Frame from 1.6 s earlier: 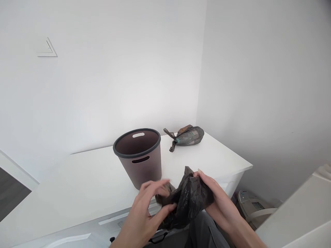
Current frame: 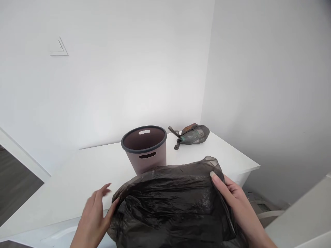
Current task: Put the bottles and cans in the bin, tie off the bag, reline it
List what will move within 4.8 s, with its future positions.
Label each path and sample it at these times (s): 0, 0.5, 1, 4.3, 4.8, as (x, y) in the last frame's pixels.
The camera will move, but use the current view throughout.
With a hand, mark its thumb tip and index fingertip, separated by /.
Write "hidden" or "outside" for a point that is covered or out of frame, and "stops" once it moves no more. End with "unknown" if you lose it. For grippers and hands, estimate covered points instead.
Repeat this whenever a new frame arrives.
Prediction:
empty black plastic bin liner: (173, 207) (167, 201) (179, 207) (132, 139) (133, 140)
left hand: (119, 196)/(112, 185) (172, 198)/(166, 214) (153, 176)/(153, 191) (66, 137)/(73, 149) (66, 139)/(52, 129)
right hand: (212, 175)/(200, 171) (187, 193)/(188, 202) (212, 204)/(218, 209) unknown

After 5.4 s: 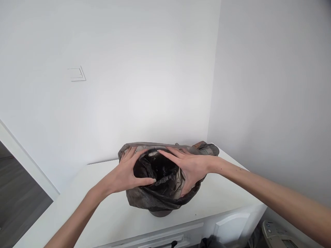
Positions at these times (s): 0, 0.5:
left hand: (151, 180)/(150, 152) (133, 158)/(141, 155)
right hand: (186, 201)/(160, 150) (175, 175)/(172, 146)

